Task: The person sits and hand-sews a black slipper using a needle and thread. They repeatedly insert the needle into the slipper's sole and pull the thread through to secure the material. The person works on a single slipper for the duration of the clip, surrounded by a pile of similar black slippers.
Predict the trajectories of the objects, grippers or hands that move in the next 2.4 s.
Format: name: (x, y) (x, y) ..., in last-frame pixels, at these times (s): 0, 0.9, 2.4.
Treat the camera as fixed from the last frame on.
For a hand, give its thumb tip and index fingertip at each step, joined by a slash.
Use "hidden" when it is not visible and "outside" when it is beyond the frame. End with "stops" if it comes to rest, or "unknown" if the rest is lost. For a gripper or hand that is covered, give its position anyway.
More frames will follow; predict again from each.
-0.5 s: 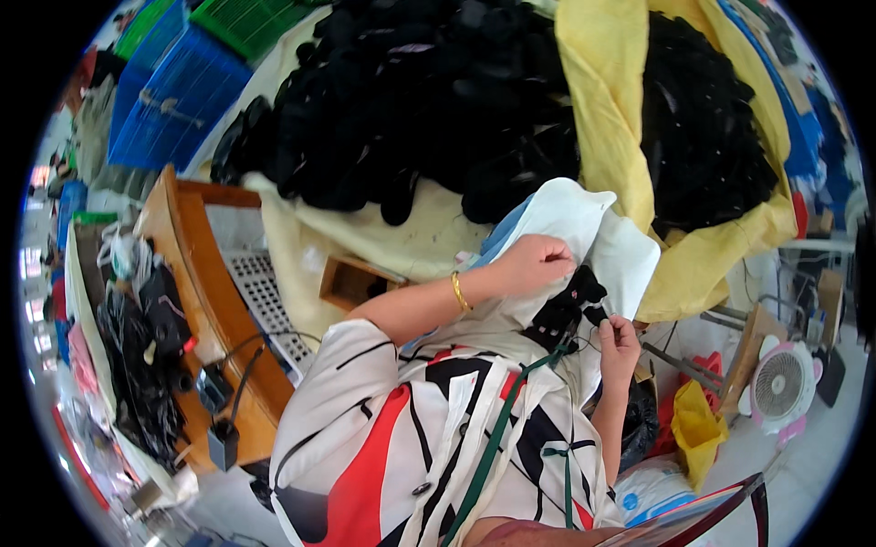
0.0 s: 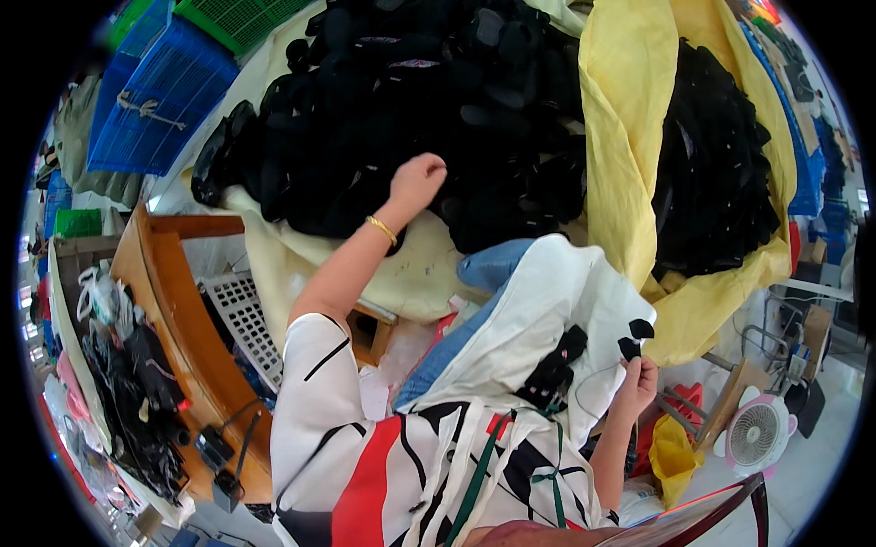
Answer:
small black fabric bow: (635, 339) (629, 289) (606, 276)
black slipper: hidden (406, 41) (451, 151)
left hand: (442, 171)/(442, 166) (403, 60)/(393, 46) (489, 182)/(474, 182)
right hand: (637, 361)/(637, 358) (632, 306)/(636, 304) (614, 298)/(620, 296)

